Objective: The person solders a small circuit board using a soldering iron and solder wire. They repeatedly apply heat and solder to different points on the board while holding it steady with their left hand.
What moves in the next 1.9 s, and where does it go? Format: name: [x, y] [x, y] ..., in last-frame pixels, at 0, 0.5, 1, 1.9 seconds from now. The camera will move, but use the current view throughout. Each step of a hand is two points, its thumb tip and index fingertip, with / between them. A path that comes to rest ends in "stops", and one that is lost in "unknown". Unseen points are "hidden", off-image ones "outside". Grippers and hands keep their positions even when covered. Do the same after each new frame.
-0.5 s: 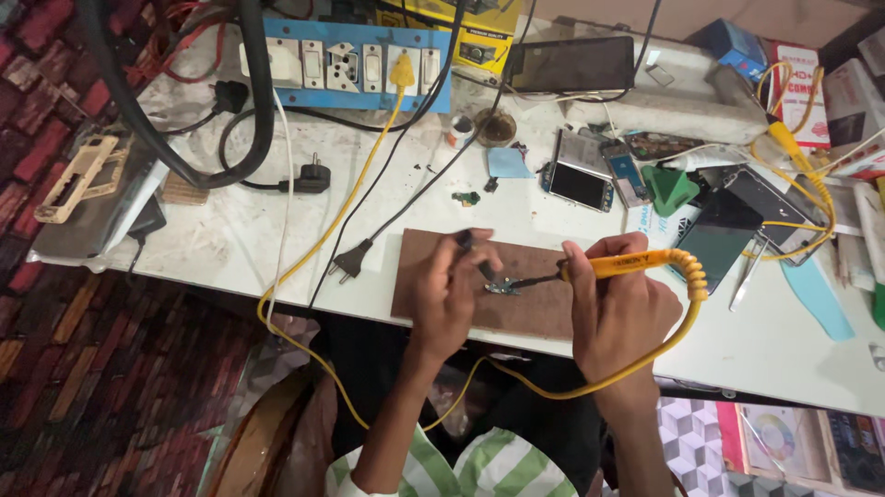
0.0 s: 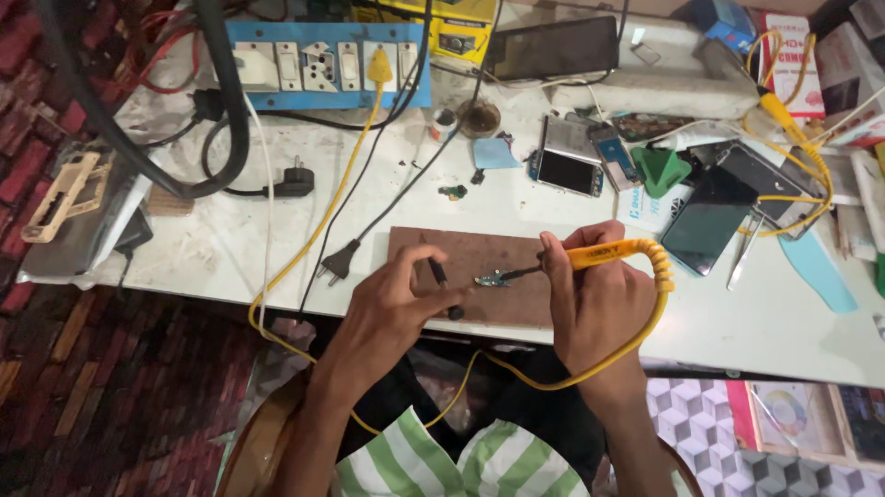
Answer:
yellow soldering iron: [589, 255] [588, 257] [596, 230] [563, 254]
left hand: [430, 302]/[462, 290] [458, 293]/[500, 261] [605, 248]/[624, 206] [593, 260]/[605, 219]
right hand: [550, 241]/[565, 250] [546, 243]/[562, 251] [550, 251]/[575, 245] [681, 226]/[718, 250]

